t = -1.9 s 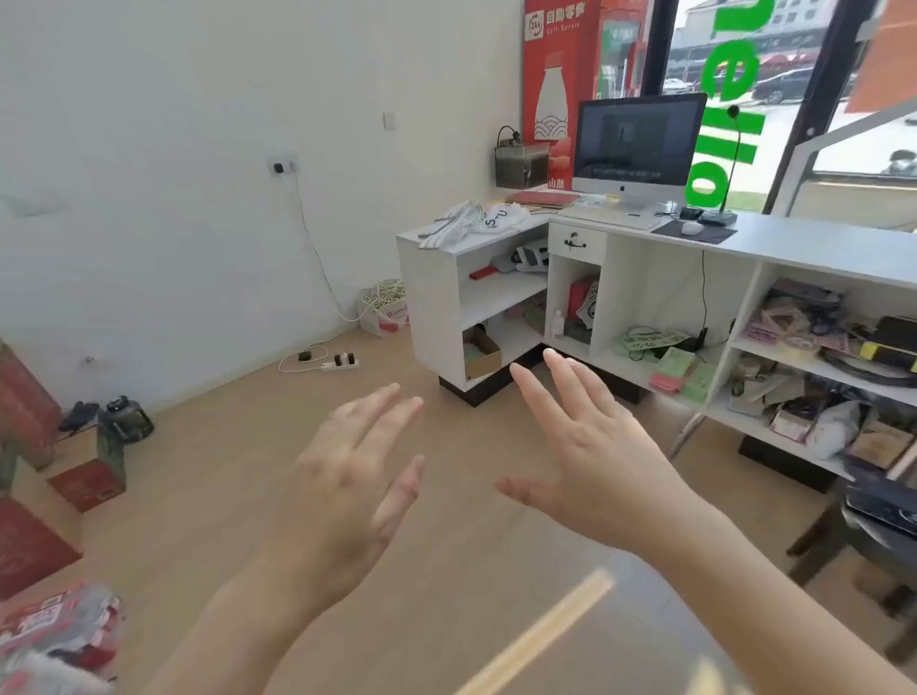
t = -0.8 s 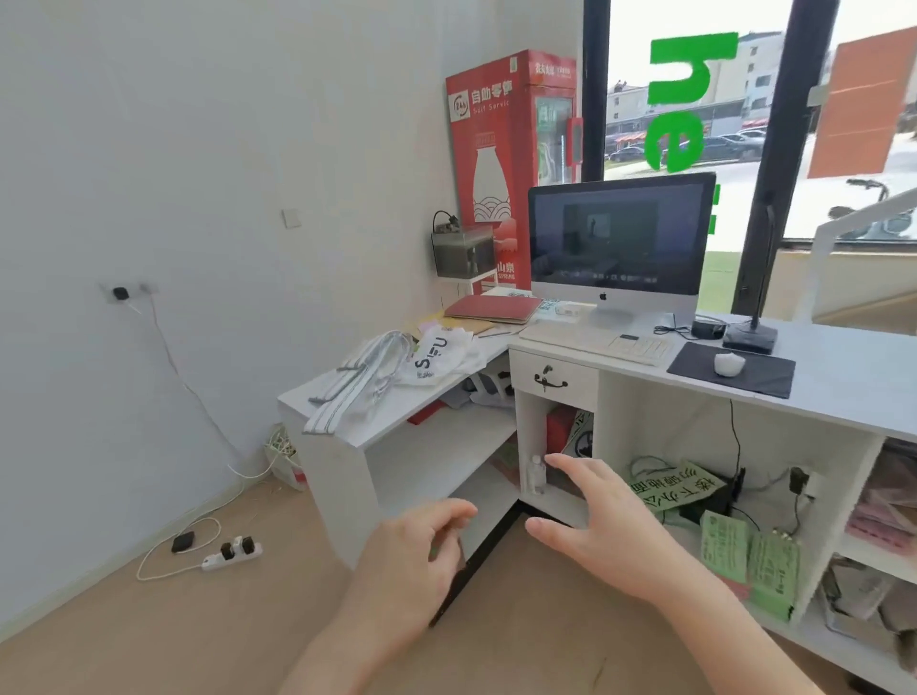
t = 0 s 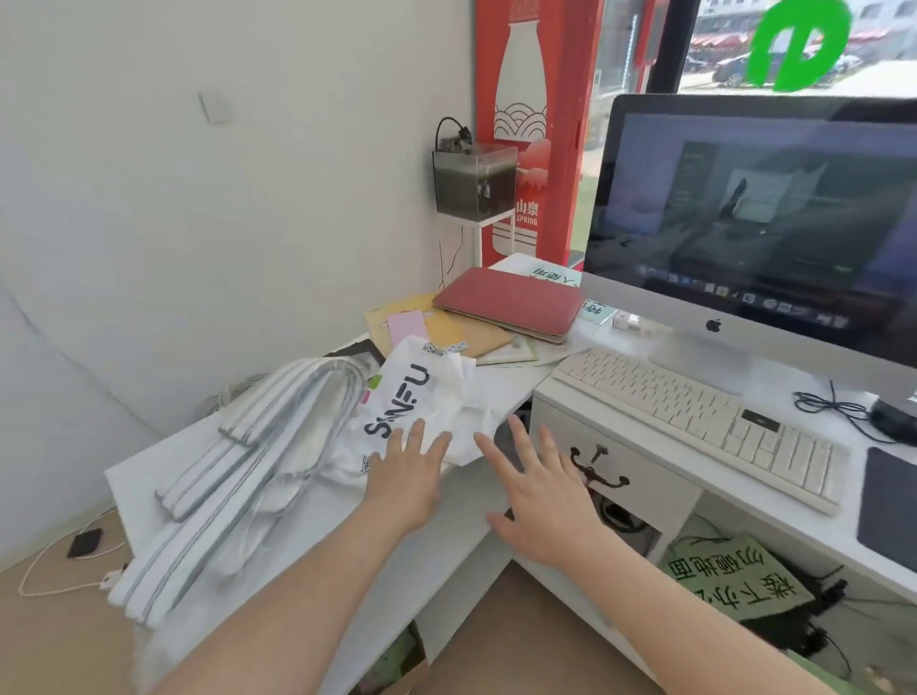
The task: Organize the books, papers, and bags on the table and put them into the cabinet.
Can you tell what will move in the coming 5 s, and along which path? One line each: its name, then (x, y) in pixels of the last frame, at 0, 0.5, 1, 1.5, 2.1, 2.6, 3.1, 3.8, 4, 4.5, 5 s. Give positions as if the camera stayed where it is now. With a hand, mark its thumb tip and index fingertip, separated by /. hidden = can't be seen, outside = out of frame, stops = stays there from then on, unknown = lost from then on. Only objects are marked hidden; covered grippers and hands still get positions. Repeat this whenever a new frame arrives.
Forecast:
white SANFU bag: (405, 408) (425, 400) (433, 422) (456, 389) (448, 404) (428, 399) (257, 495) (234, 488) stops
yellow booklet with pink paper and brown envelope: (430, 327) (430, 327) (430, 327) (430, 327) (430, 327) (430, 327) (430, 327) (430, 327) (430, 327) (426, 322) (447, 315)
red folder: (510, 301) (510, 301) (510, 301) (510, 301) (510, 301) (510, 301) (510, 301) (510, 301) (510, 301) (516, 290) (522, 270)
left hand: (427, 481)/(442, 426) (407, 398)/(428, 383) (455, 435)/(432, 402) (414, 344)/(424, 332) (476, 367)/(460, 369) (415, 352)/(416, 326) (279, 402)/(272, 370) (424, 346)/(423, 347) (426, 340)/(406, 335) (429, 338)/(386, 316) (433, 333)/(398, 331)
right hand: (485, 505)/(479, 426) (472, 422)/(447, 360) (482, 390)/(475, 386) (487, 304)/(496, 284) (507, 320)/(508, 302) (451, 325)/(447, 309) (334, 401)/(373, 395) (447, 359)/(438, 332) (454, 342)/(456, 321) (496, 307)/(480, 291) (490, 301)/(493, 307)

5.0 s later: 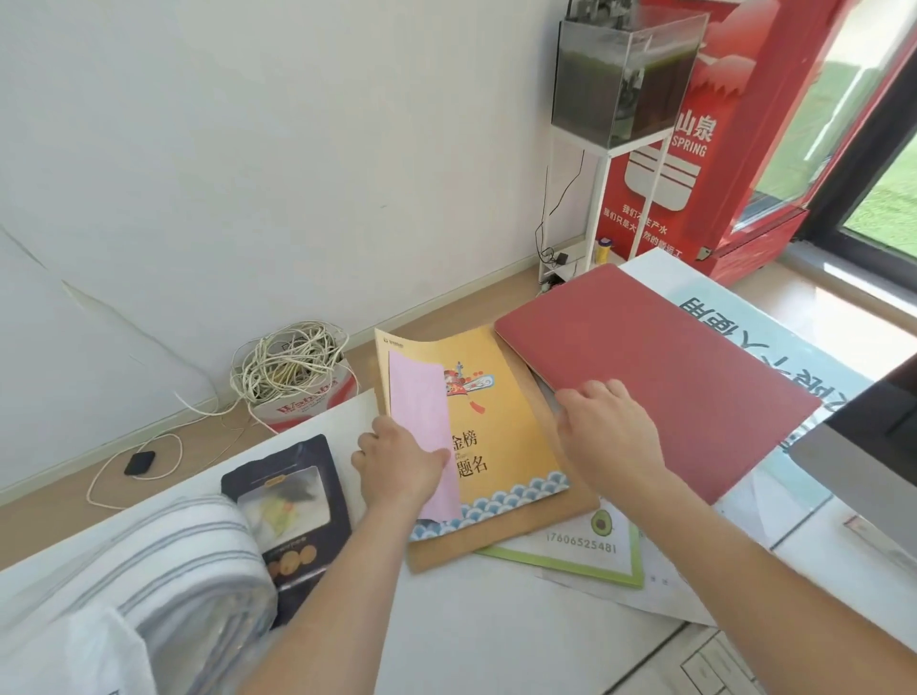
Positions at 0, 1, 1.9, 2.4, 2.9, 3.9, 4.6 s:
yellow booklet with pink paper and brown envelope: (470, 437) (404, 449) (513, 573) (481, 638) outside outside (454, 589)
red folder: (659, 375) (663, 404) (663, 404) (654, 375) (665, 355) stops
green-bordered avocado sheet: (580, 542) (561, 480) (495, 426) stops
white document with red stamp: (688, 573) (688, 573) (688, 573) (688, 573) (688, 573) (708, 427) (621, 557)
left hand: (446, 446)/(386, 428) (357, 428)/(313, 401) (437, 496)/(408, 512) (419, 545)/(356, 552) outside/(703, 616) (700, 447)/(778, 451) (445, 559)/(432, 473)
right hand: (570, 410)/(573, 419) (547, 570)/(550, 502) (610, 541)/(602, 481) (631, 426)/(617, 381) (781, 622)/(758, 544) (607, 569)/(795, 474) (692, 515)/(686, 515)

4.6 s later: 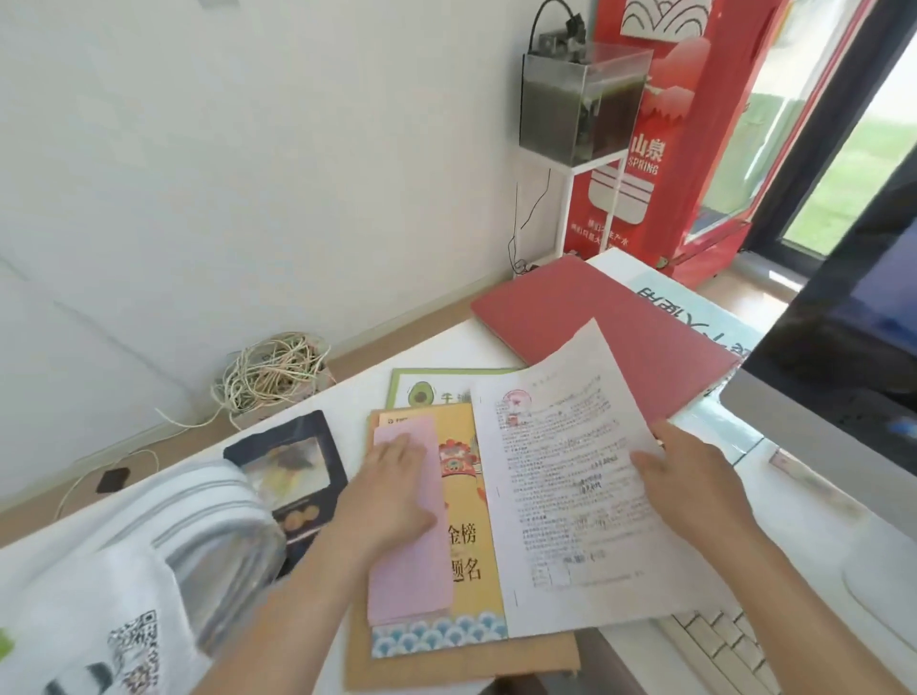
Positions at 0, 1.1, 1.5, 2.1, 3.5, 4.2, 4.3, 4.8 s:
yellow booklet with pink paper and brown envelope: (444, 537) (461, 550) (412, 495) (382, 442) (465, 504) (467, 486) stops
green-bordered avocado sheet: (437, 390) (437, 390) (437, 390) hidden (454, 380) (523, 592) (521, 592) hidden
white document with red stamp: (587, 494) (591, 458) (596, 434) (514, 635) hidden hidden hidden hidden
left hand: (435, 505)/(421, 435) (425, 475)/(402, 423) (363, 454)/(340, 408) (275, 352)/(274, 284) (460, 625)/(414, 517) (458, 594)/(399, 508) (448, 597)/(395, 507) (473, 525)/(429, 502)
right hand: (641, 446)/(637, 449) (677, 456)/(664, 457) (675, 433)/(665, 441) (561, 410)/(504, 422) (499, 541)/(517, 489) (536, 493)/(541, 470) (557, 482)/(538, 465) (575, 454)/(578, 433)

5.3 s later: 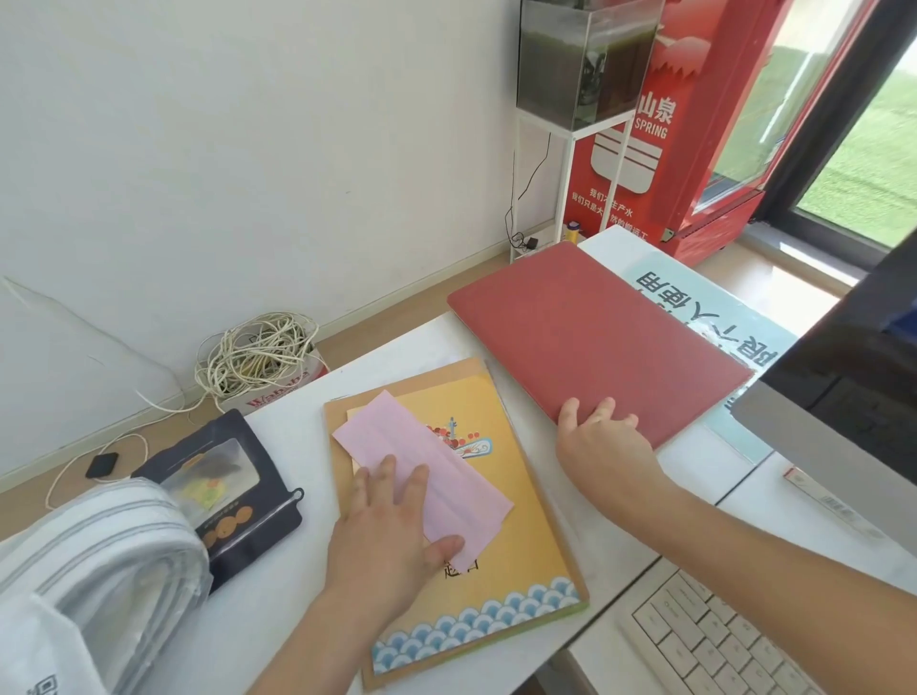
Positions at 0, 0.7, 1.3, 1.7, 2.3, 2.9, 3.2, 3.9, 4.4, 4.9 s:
yellow booklet with pink paper and brown envelope: (451, 516) (443, 509) (385, 490) (525, 375) (563, 407) (492, 432) (489, 435) (491, 427) stops
red folder: (599, 344) (595, 385) (597, 383) (632, 387) (496, 435) stops
white document with red stamp: hidden hidden (360, 312) (485, 246) (499, 289) (475, 313) (480, 311) (479, 312) (471, 317) (471, 317)
dark pouch with clear window: (218, 494) (218, 494) (218, 494) (218, 494) (218, 494) (218, 494) (218, 494) (218, 494) (218, 487) (269, 500)
left hand: (460, 525)/(423, 452) (383, 486)/(357, 500) (345, 459)/(285, 426) (489, 339)/(443, 320) (507, 370)/(484, 359) (535, 565)/(473, 440) (496, 557)/(448, 448) (447, 536)/(436, 457) (283, 555)/(276, 491) (328, 594)/(312, 520)
right hand: (620, 468)/(606, 412) (491, 511)/(498, 452) (544, 425)/(565, 382) (644, 328)/(665, 333) (579, 331)/(634, 346) (548, 516)/(578, 403) (579, 533)/(573, 415) (574, 525)/(567, 425) (327, 501)/(326, 444) (296, 465)/(306, 479)

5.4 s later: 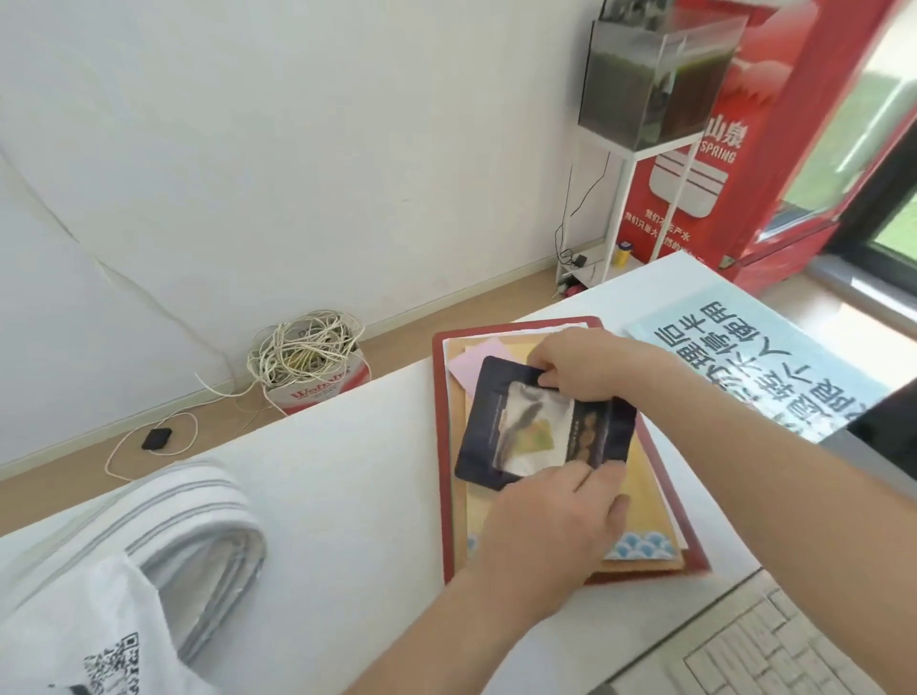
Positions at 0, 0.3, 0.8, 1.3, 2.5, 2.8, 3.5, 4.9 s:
white SANFU bag: (79, 645) (79, 645) (79, 645) outside (369, 559) stops
pack of striped mop pads: (158, 545) (158, 545) (158, 545) (158, 545) outside outside outside outside
left hand: (606, 492)/(606, 468) (534, 502)/(513, 447) outside outside outside outside outside outside
right hand: (540, 377)/(543, 383) (534, 390)/(525, 362) outside/(198, 586) (215, 680)/(215, 680) outside/(75, 660) outside outside outside

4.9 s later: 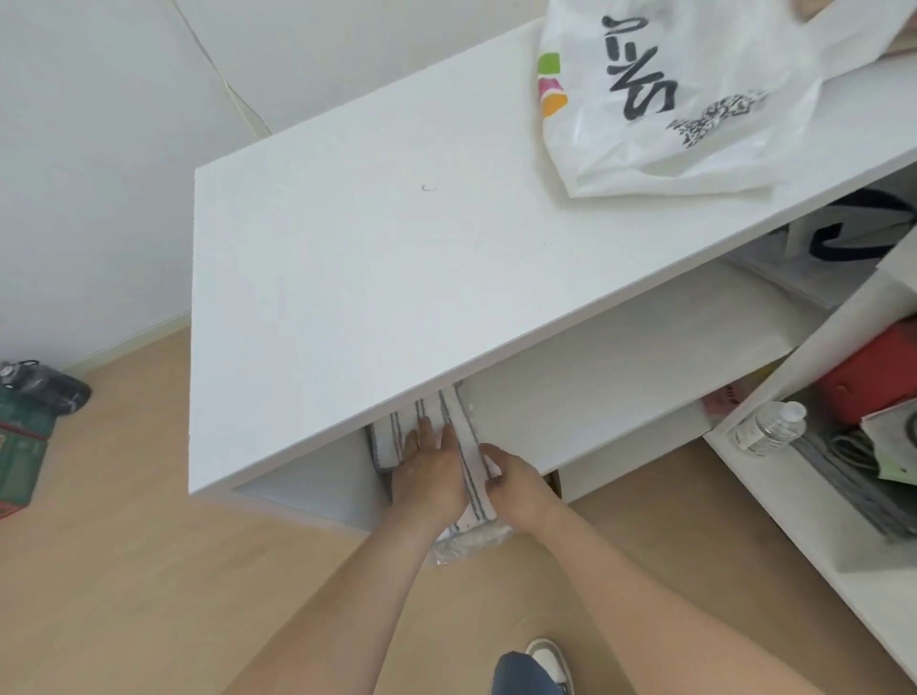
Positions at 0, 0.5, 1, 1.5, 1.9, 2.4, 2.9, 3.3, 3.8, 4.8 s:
white SANFU bag: (666, 79) (666, 79) (649, 64) (625, 99) (591, 143) (615, 163) outside outside (824, 29) (826, 3)
pack of striped mop pads: (437, 466) (359, 445) hidden hidden hidden hidden hidden hidden hidden hidden
left hand: (448, 476)/(446, 419) (783, 223)/(835, 207) (693, 149)/(694, 102) (667, 240)/(766, 96) (637, 141)/(586, 104) (552, 119)/(579, 57) outside outside outside outside
right hand: (498, 481)/(486, 443) (822, 272)/(773, 204) outside outside (656, 94)/outside (728, 78)/outside outside outside outside outside

